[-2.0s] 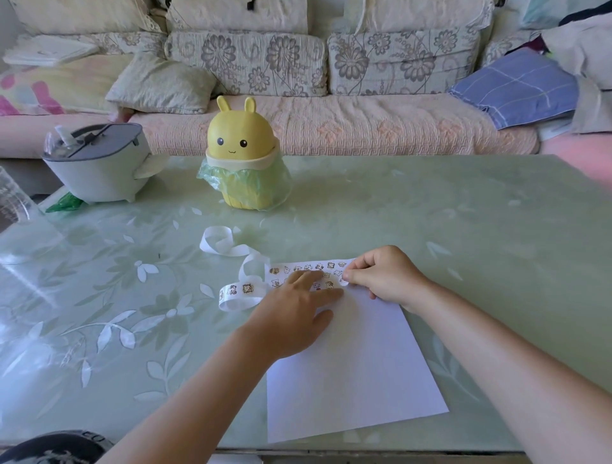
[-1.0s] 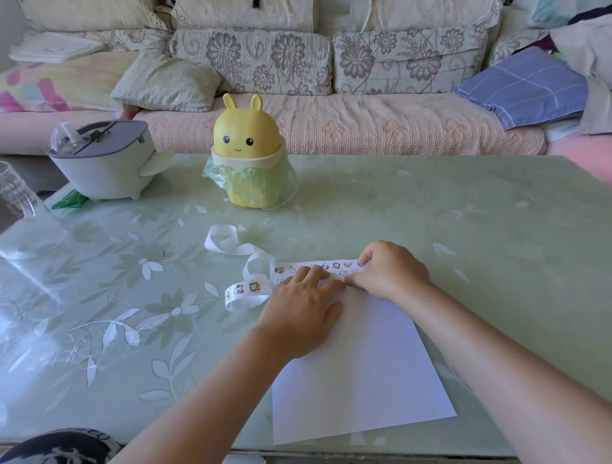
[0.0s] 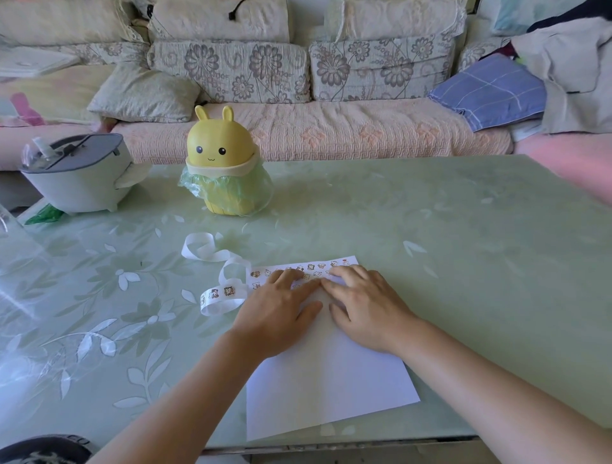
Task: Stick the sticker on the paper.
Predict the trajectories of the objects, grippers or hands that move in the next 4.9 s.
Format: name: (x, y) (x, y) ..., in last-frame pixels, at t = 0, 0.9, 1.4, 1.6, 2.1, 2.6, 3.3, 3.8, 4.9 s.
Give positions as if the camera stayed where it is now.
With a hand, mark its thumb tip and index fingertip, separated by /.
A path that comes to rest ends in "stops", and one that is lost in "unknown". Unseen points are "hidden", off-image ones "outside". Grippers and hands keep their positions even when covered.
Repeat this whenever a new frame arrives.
long white sticker backing strip: (227, 271) (227, 265) (211, 261) (215, 266) (218, 267) (218, 265) (215, 265) (220, 269) (219, 271)
small square cartoon sticker: hidden hidden hidden hidden hidden hidden (215, 280) (226, 268) (334, 276)
left hand: (317, 301)/(322, 277) (226, 286)/(227, 273) (216, 274)/(220, 275) (221, 276)/(227, 274) (218, 271)/(226, 279) (220, 271)/(228, 276) (217, 274)/(225, 279) (204, 267)/(195, 293) (320, 304)/(330, 287)
right hand: (333, 303)/(325, 288) (263, 283)/(269, 297) (231, 270)/(231, 275) (229, 268)/(232, 264) (223, 278)/(219, 273) (237, 277)/(221, 270) (229, 273)/(220, 274) (237, 265)/(234, 268) (337, 273)/(340, 276)

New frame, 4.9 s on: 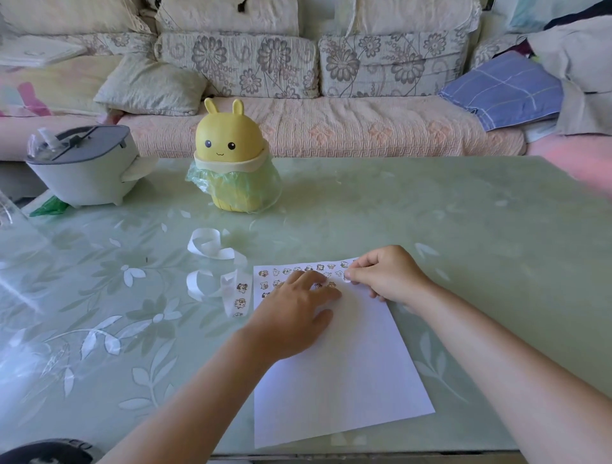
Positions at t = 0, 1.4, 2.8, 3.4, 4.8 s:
small cartoon sticker: hidden hidden hidden (236, 278) (219, 277)
left hand: (330, 307)/(341, 289) (343, 300)/(344, 274) (254, 266)/(260, 262) (239, 288)/(237, 286) (207, 268)/(220, 281)
right hand: (348, 275)/(351, 278) (355, 286)/(346, 282) (297, 282)/(289, 281) (244, 275)/(248, 270) (232, 276)/(229, 278)

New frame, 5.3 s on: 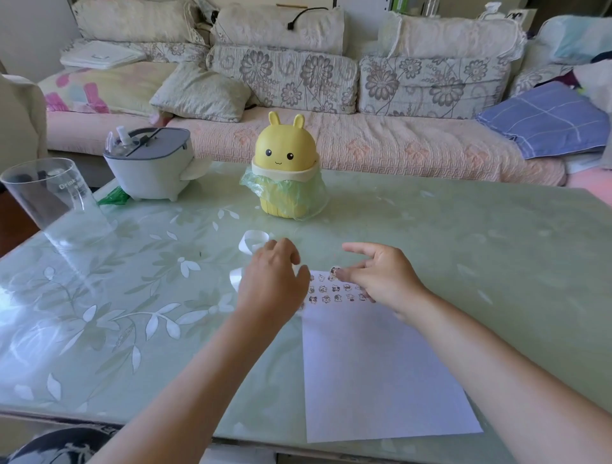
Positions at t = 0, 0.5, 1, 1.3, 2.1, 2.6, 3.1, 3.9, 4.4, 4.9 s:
small cartoon sticker: (335, 272) (400, 278) (399, 293) stops
left hand: (302, 261)/(294, 259) (384, 317)/(392, 299) (387, 316)/(398, 297) (386, 316)/(396, 297) (393, 312)/(402, 287) (407, 313)/(403, 288) (405, 317)/(398, 292) (345, 303)/(322, 268) (349, 302)/(325, 266) (259, 267)/(262, 266)
right hand: (334, 270)/(341, 252) (405, 282)/(405, 284) (405, 292)/(407, 295) (410, 295)/(405, 297) (416, 295)/(404, 294) (418, 308)/(410, 309) (419, 304)/(407, 301) (368, 307)/(392, 271) (362, 299)/(385, 267) (308, 296)/(320, 315)

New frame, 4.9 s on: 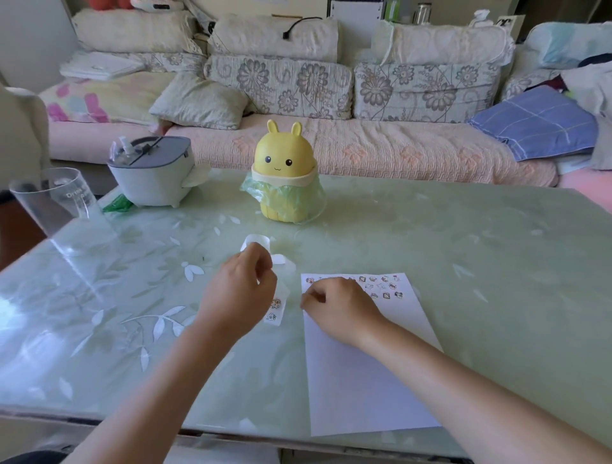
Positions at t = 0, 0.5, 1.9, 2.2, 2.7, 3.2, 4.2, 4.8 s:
long white sticker backing strip: (278, 271) (279, 276) (270, 269) (273, 267) (278, 269) (265, 260) (264, 265) (264, 265)
small round cartoon sticker: hidden hidden (276, 275) (281, 276) (305, 259) (319, 308) (313, 313) (316, 313)
left hand: (262, 269)/(265, 268) (271, 296)/(275, 301) (268, 269)/(273, 279) (277, 267)/(279, 277) (268, 268)/(267, 285) (289, 297)/(305, 301) (295, 320)/(313, 312) (307, 328)/(317, 308)
right hand: (309, 296)/(321, 314) (281, 294)/(285, 304) (278, 275)/(276, 270) (282, 275)/(279, 267) (308, 260)/(307, 261) (320, 305)/(320, 309) (314, 310)/(328, 296) (326, 323)/(317, 315)

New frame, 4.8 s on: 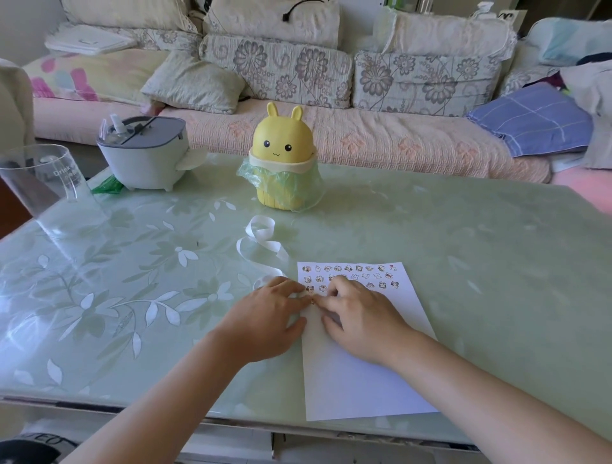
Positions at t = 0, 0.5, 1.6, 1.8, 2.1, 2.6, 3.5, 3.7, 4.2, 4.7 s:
short piece of sticker strip: hidden hidden hidden hidden hidden hidden hidden hidden (214, 270) (227, 287)
left hand: (304, 316)/(313, 296) (304, 320)/(314, 306) (267, 272)/(270, 268) (273, 275)/(277, 270) (269, 263)/(267, 275) (259, 262)/(268, 274) (262, 280)/(249, 301) (246, 286)/(249, 298) (205, 266)/(220, 274) (230, 270)/(237, 269)
right hand: (323, 310)/(314, 302) (325, 310)/(314, 305) (285, 259)/(285, 268) (279, 261)/(285, 256) (271, 267)/(277, 254) (267, 268)/(269, 260) (257, 281)/(260, 280) (252, 282)/(256, 284) (263, 240)/(257, 227) (286, 252)/(284, 262)

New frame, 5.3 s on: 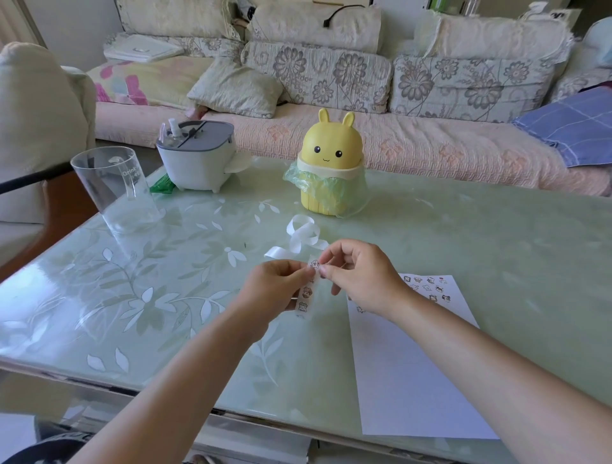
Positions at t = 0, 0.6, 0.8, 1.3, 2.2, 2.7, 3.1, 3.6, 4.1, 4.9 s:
short piece of sticker strip: (307, 289) (329, 291) (328, 296) (323, 311) hidden hidden hidden hidden (342, 306) (340, 292)
small pale cartoon sticker: (315, 266) (339, 276) (344, 275) (365, 276) (373, 301) (372, 307) (379, 308) (379, 308) hidden hidden
left hand: (313, 267)/(315, 276) (339, 281)/(342, 283) (339, 283)/(345, 284) (335, 286)/(332, 271) (356, 316)/(368, 306) (354, 320)/(368, 309) (371, 324)/(373, 305) (379, 326)/(378, 314) (356, 310)/(363, 291) (340, 294)/(350, 297)
right hand: (322, 267)/(322, 265) (339, 276)/(338, 271) (347, 274)/(344, 273) (367, 283)/(364, 273) (373, 301)/(370, 296) (371, 304)/(378, 286) (387, 311)/(374, 309) (394, 324)/(377, 314) (380, 309)/(367, 302) (350, 279)/(347, 280)

